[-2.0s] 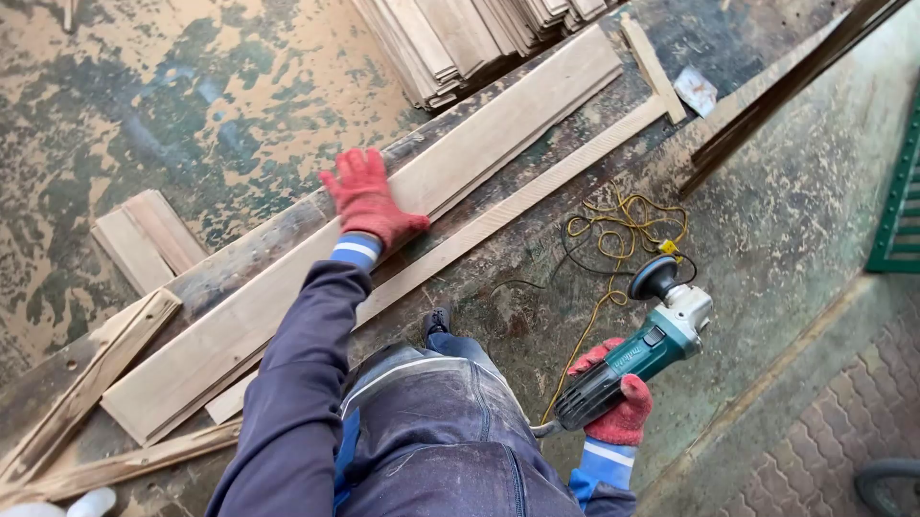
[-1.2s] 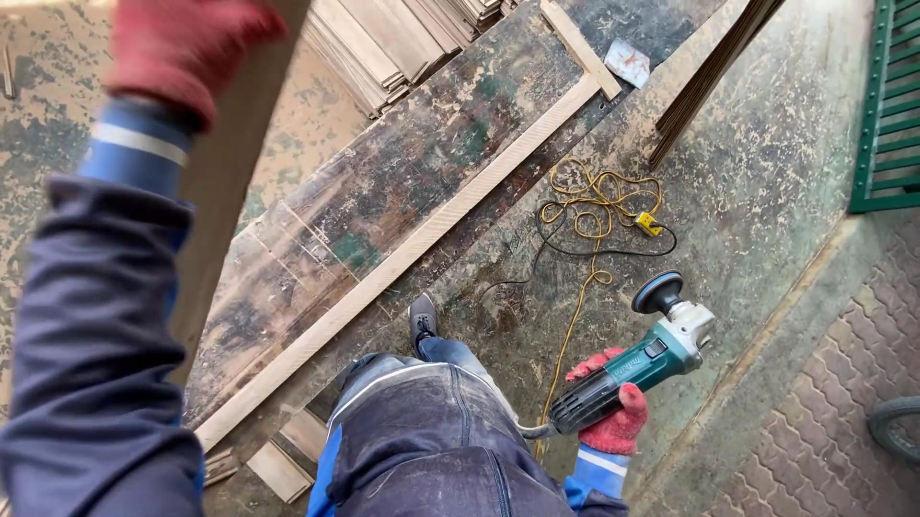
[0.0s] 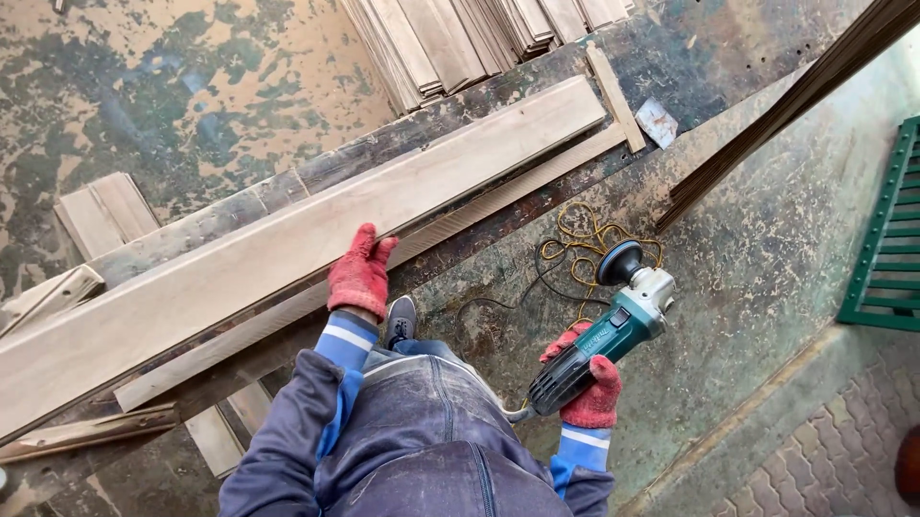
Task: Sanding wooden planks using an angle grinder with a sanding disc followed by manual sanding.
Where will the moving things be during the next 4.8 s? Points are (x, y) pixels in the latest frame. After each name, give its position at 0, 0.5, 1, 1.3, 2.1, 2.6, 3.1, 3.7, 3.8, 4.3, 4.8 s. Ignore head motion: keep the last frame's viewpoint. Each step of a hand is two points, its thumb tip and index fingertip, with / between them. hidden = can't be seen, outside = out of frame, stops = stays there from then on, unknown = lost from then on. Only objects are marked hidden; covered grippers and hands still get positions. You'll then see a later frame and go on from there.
teal angle grinder: (611, 335) (610, 331) (606, 328) (592, 326) (384, 343) (256, 376) (211, 366) (220, 364) (233, 357) (213, 361) (97, 420)
left hand: (362, 233)/(364, 231) (365, 228)/(370, 236) (341, 202)/(320, 186) (350, 203)/(338, 193) (105, 397)/(94, 395) (183, 411)/(213, 354) (238, 357)/(244, 337) (238, 351)/(248, 333) (249, 349)/(257, 330) (226, 351)/(239, 335) (84, 412)/(107, 393)
right hand: (595, 366)/(582, 326) (597, 363)/(583, 326) (592, 361)/(577, 324) (580, 359)/(568, 321) (381, 385)/(372, 342) (259, 422)/(254, 380) (203, 451)/(222, 408) (219, 430)/(239, 398) (230, 424)/(250, 394) (210, 429)/(230, 398) (130, 475)/(146, 433)

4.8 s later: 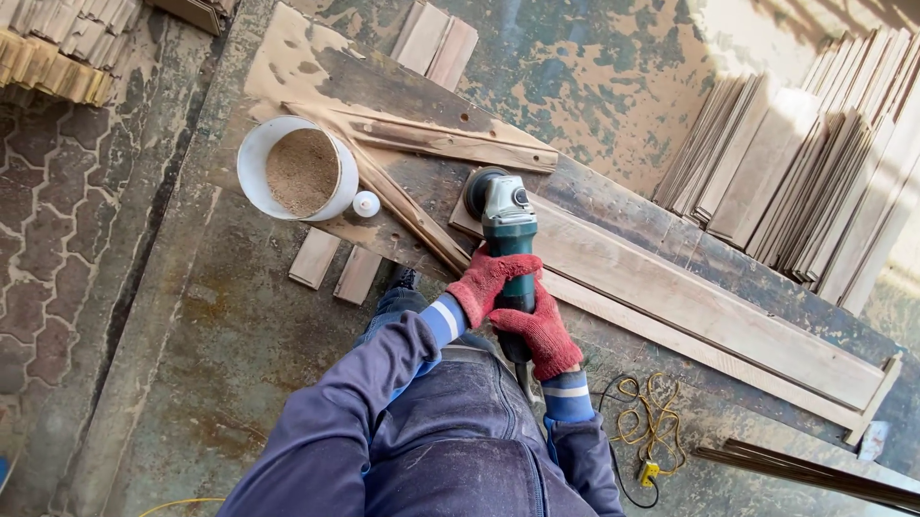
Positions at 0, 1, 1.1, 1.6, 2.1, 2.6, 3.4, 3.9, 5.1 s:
teal angle grinder: (507, 258) (532, 273) (556, 285) (626, 313) (550, 274) (482, 240) (504, 247) (600, 302) (484, 261)
left hand: (547, 264)/(532, 251) (567, 274)/(549, 265) (581, 282)/(564, 271) (648, 347)/(626, 312) (575, 293)/(558, 267) (506, 247)/(495, 237) (526, 252)/(516, 241) (618, 331)/(605, 299) (515, 275)/(501, 258)
right hand: (489, 316)/(505, 293) (507, 326)/(523, 310) (530, 331)/(545, 317) (584, 355)/(599, 341) (513, 319)/(530, 301) (459, 300)/(475, 280) (473, 303)/(490, 283) (553, 338)/(569, 324) (455, 322)/(467, 304)

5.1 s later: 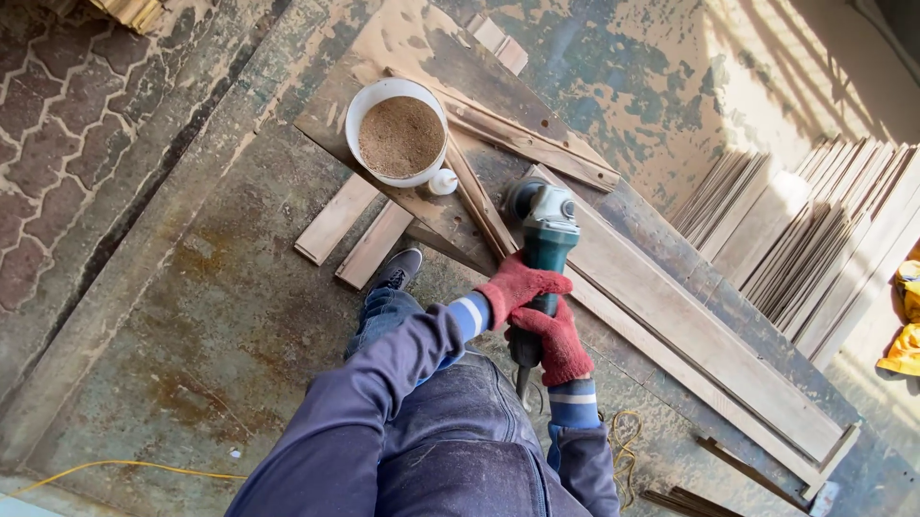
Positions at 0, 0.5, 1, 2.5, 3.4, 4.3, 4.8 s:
teal angle grinder: (542, 266) (528, 264) (615, 305) (620, 320) (610, 317) (600, 306) (570, 296)
left hand: (568, 283)/(551, 266) (528, 244)/(534, 263) (635, 331)/(616, 301) (641, 343)/(624, 317) (625, 330)/(608, 306) (624, 323)/(603, 298) (593, 307)/(580, 291)
right hand: (511, 319)/(521, 304) (501, 316)/(514, 299) (574, 335)/(587, 323) (581, 348)/(590, 341) (571, 352)/(582, 341) (559, 342)/(571, 332) (538, 337)/(550, 322)

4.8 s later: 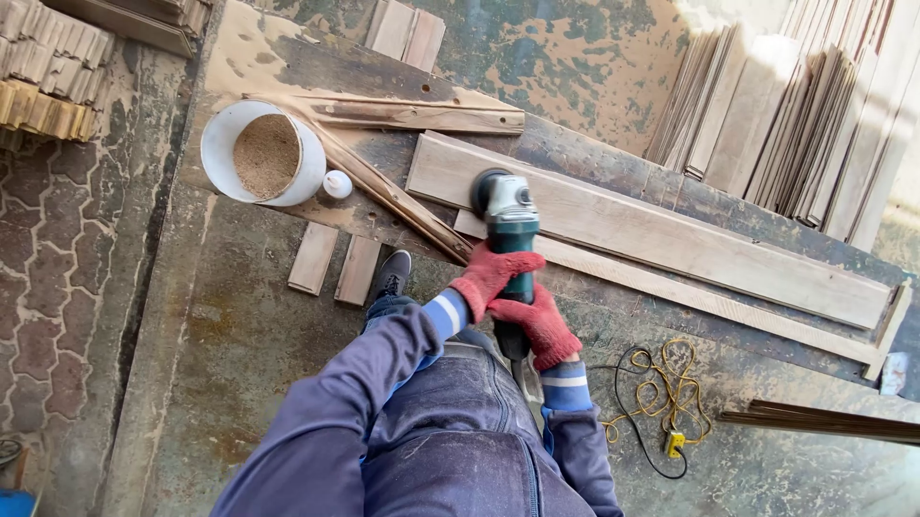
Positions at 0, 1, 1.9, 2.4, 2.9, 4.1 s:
teal angle grinder: (510, 256) (571, 253) (494, 240) (466, 229) (481, 229) (552, 244)
left hand: (537, 260)/(526, 247) (600, 261)/(578, 242) (530, 236)/(509, 226) (497, 223)/(483, 227) (513, 233)/(497, 221) (581, 252)/(562, 238)
right hand: (482, 307)/(497, 287) (537, 300)/(548, 286) (461, 291)/(476, 275) (432, 283)/(450, 270) (445, 282)/(462, 268) (512, 284)/(523, 273)

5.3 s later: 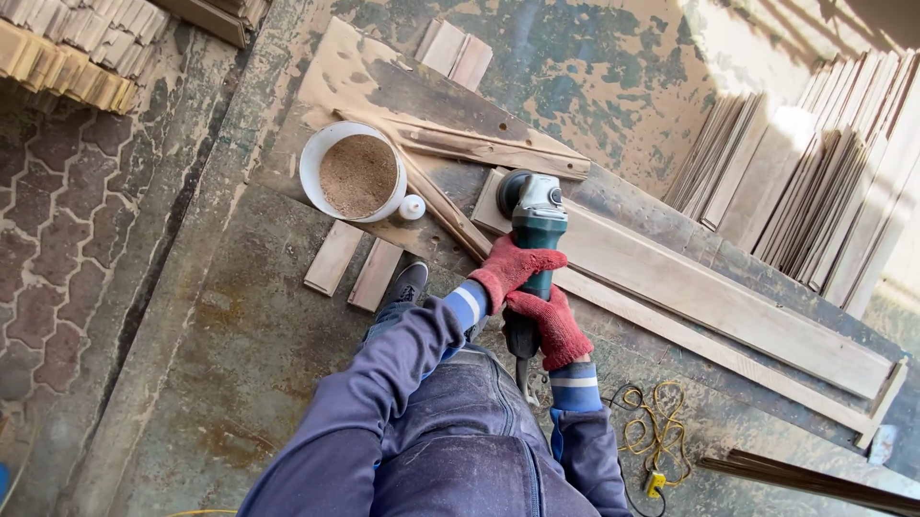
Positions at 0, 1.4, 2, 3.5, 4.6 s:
teal angle grinder: (532, 256) (558, 274) (545, 270) (539, 287) (506, 264)
left hand: (562, 254)/(543, 245) (589, 282)/(568, 266) (573, 277)/(554, 260) (568, 292)/(555, 280) (539, 263)/(518, 255)
right hand: (497, 302)/(509, 291) (523, 318)/(535, 302) (508, 315)/(521, 303) (508, 334)/(520, 320) (478, 314)/(491, 295)

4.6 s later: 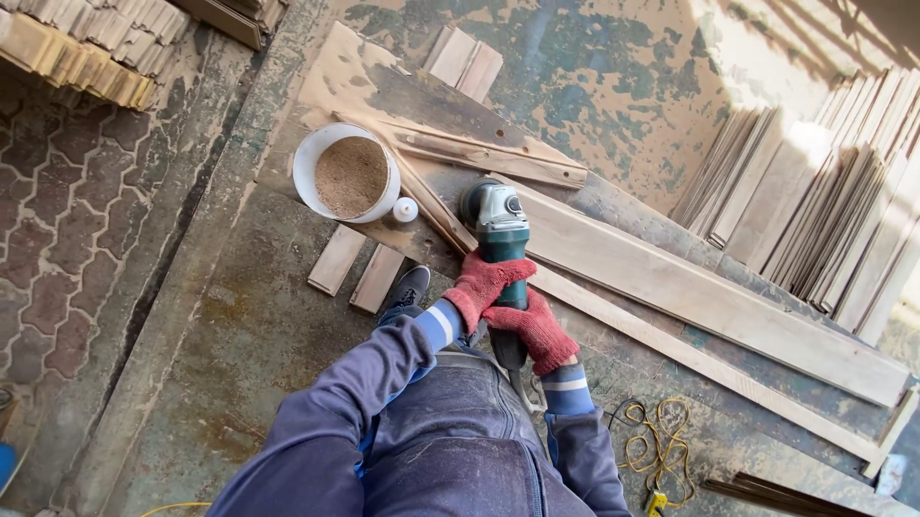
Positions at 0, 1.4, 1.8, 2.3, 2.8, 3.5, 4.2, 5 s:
teal angle grinder: (503, 266) (591, 284) (514, 261) (584, 281) (575, 294) (570, 291) (707, 448) (697, 440)
long wide wooden plank: (696, 293) (696, 293) (696, 293) (696, 293) (696, 293) (696, 293) (690, 269) (714, 280)
left hand: (537, 265)/(516, 257) (617, 299)/(597, 278) (546, 261)/(526, 254) (615, 292)/(594, 270) (606, 308)/(585, 287) (603, 300)/(580, 280) (690, 258)/(688, 238) (661, 258)/(678, 227)
right hand: (474, 316)/(488, 297) (550, 322)/(559, 311) (485, 311)/(497, 294) (550, 324)/(559, 310) (539, 339)/(549, 323) (541, 336)/(550, 322) (668, 460)/(673, 431) (662, 461)/(663, 426)

